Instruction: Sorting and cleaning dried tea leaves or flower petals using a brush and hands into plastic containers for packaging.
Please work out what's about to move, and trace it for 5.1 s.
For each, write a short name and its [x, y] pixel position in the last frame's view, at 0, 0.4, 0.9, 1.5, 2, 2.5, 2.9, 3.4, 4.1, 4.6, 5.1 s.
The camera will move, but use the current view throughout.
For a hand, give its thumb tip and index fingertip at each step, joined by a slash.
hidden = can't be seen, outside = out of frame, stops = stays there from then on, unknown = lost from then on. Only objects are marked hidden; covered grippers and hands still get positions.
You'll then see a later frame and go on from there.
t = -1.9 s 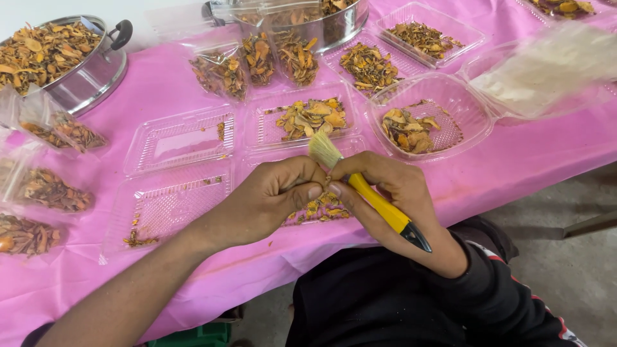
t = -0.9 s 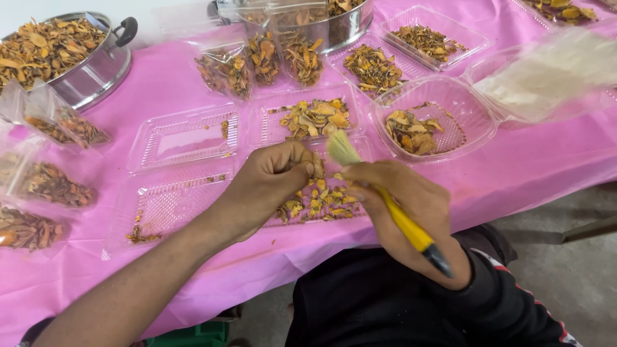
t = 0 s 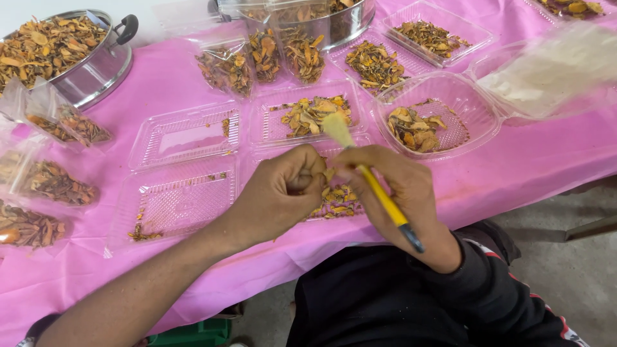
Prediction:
yellow-handled brush: [372, 183] [390, 217] [385, 186] [462, 136] [424, 168] [377, 184] [401, 184] [380, 211] [381, 177] [387, 201] [411, 185]
small dried yellow-brown slice: [329, 174] [314, 156] [341, 174] hidden hidden hidden hidden hidden hidden hidden hidden
small dried yellow-brown slice: hidden hidden hidden hidden hidden [335, 187] [324, 177] [328, 177] [334, 176] [316, 162] [316, 154]
left hand: [323, 187]/[314, 190] [315, 171]/[301, 177] [314, 169]/[310, 181] [324, 206]/[326, 198] [311, 197]/[302, 202] [332, 193]/[329, 195] [324, 182]/[311, 191] [316, 163]/[307, 178] [327, 183]/[323, 187] [311, 181]/[305, 180] [312, 165]/[305, 173]
right hand: [345, 171]/[341, 161] [363, 189]/[354, 183] [354, 178]/[349, 166] [425, 124]/[418, 114] [389, 160]/[377, 153] [340, 185]/[342, 185] [375, 164]/[374, 144] [366, 192]/[361, 190] [347, 176]/[346, 175] [368, 190]/[372, 165] [381, 172]/[371, 158]

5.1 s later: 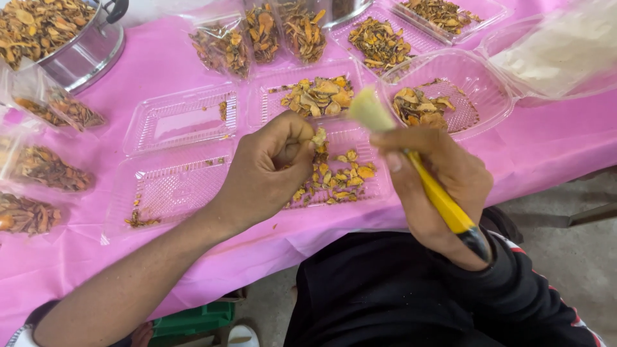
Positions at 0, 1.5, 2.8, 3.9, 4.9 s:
yellow-handled brush: [420, 172] [381, 200] [396, 166] [373, 173] [402, 206]
small dried yellow-brown slice: [319, 138] [320, 136] [333, 157] [334, 163] [329, 141]
left hand: [314, 150]/[307, 158] [312, 138]/[313, 149] [330, 154]/[322, 170] [330, 158]/[324, 175] [326, 156]/[314, 170]
right hand: [389, 157]/[378, 142] [355, 186]/[360, 171] [368, 158]/[353, 157] [336, 186]/[342, 158] [379, 186]/[364, 176]

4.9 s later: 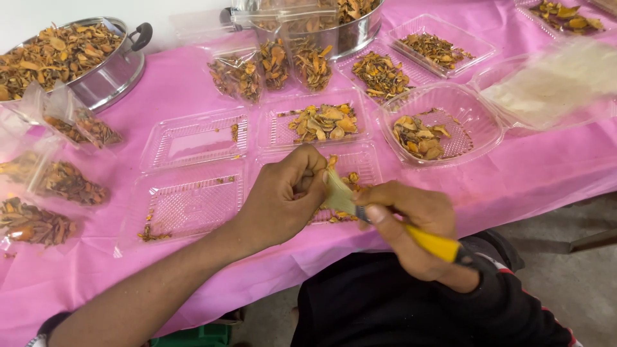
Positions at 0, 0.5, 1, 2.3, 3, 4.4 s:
yellow-handled brush: [397, 222] [418, 154] [385, 336] [379, 165] [383, 210] [424, 185]
small dried yellow slice: hidden hidden hidden [336, 160] [309, 145] [322, 154]
left hand: [328, 176]/[317, 188] [322, 174]/[322, 178] [289, 194]/[303, 187] [323, 171]/[316, 182] [302, 157]/[297, 166] [318, 157]/[304, 173]
right hand: [376, 203]/[363, 194] [386, 140]/[380, 144] [436, 314]/[413, 301] [339, 164]/[335, 164] [360, 188]/[355, 182] [402, 177]/[397, 136]

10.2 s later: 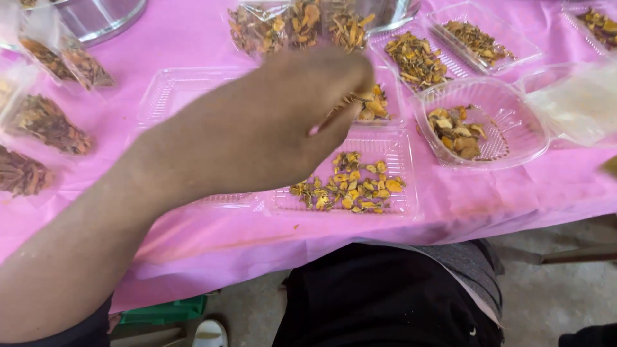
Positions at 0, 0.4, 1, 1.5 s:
yellow-handled brush: hidden hidden [496, 206] [408, 164]
small dried brown slice: hidden hidden [347, 159] [354, 172]
left hand: [347, 103]/[349, 98] [323, 157]/[310, 165] [337, 158]/[317, 164] [358, 180]/[339, 187]

